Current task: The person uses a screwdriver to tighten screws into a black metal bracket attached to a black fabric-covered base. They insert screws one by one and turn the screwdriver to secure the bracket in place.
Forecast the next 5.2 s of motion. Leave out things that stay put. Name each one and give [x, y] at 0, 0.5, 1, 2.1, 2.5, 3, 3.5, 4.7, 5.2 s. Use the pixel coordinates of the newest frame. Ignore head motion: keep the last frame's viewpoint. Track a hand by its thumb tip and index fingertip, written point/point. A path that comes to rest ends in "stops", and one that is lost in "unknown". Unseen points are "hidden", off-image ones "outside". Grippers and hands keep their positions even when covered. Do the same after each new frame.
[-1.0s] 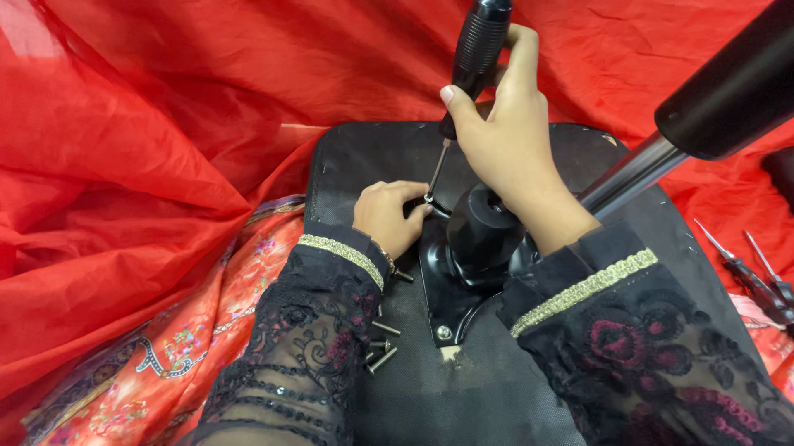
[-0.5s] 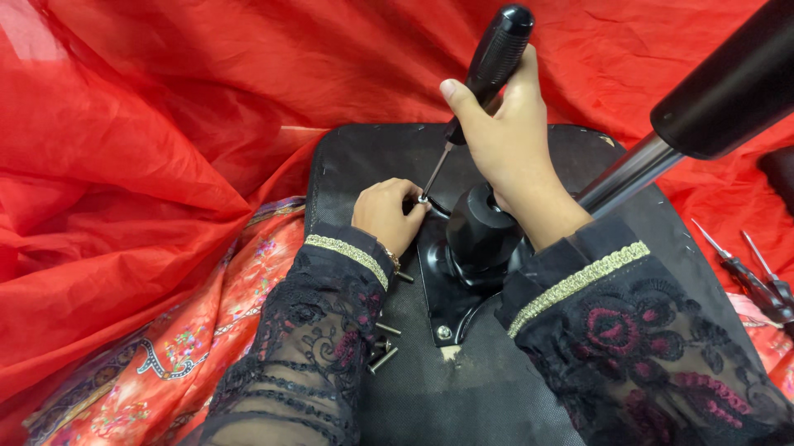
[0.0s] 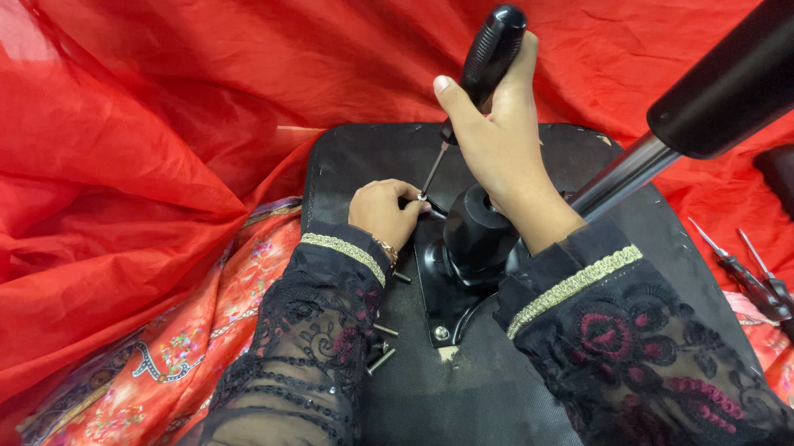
black-handled screwdriver: [471, 93] [473, 94] [468, 91] [511, 91] [541, 138] [521, 173] [509, 169] [494, 118] [493, 120]
silver screw: [422, 198] [424, 200] [423, 201] [397, 179] [359, 300] [363, 349] [363, 349] hidden hidden
silver screw: [378, 346] [378, 346] [378, 346] [378, 346] [378, 346] [378, 346] [383, 342] [410, 213] [407, 209]
left hand: [428, 203]/[416, 199] [426, 207]/[421, 198] [431, 210]/[424, 190] [412, 179]/[409, 172] [360, 281]/[361, 262] [358, 313]/[368, 283] [382, 370]/[377, 363] [410, 217]/[413, 205] [406, 210]/[407, 201]
right hand: [444, 84]/[484, 49] [457, 91]/[495, 36] [453, 87]/[490, 38] [519, 49]/[531, 46] [598, 89]/[587, 99] [563, 122]/[553, 132] [554, 118]/[544, 126] [491, 87]/[510, 82] [493, 88]/[509, 87]

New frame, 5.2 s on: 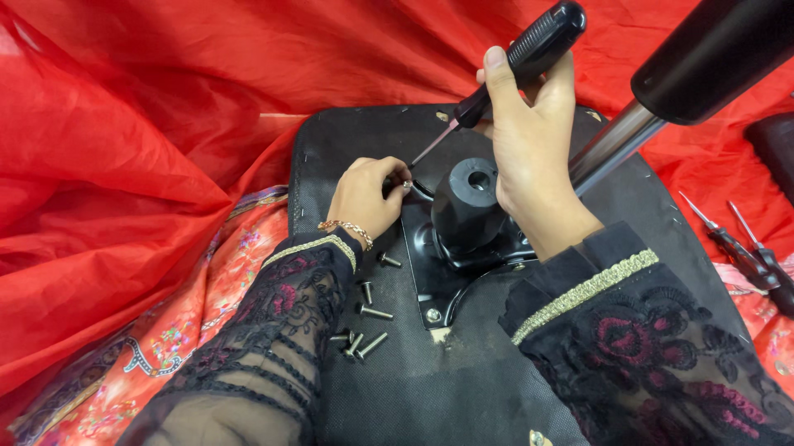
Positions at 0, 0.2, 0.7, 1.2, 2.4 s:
black-handled screwdriver: [495, 88] [498, 87] [479, 93] [476, 88] [466, 89]
right hand: [496, 52]/[512, 52] [498, 58]/[515, 56] [465, 68]/[496, 42] [458, 67]/[490, 42] [450, 72]/[479, 33]

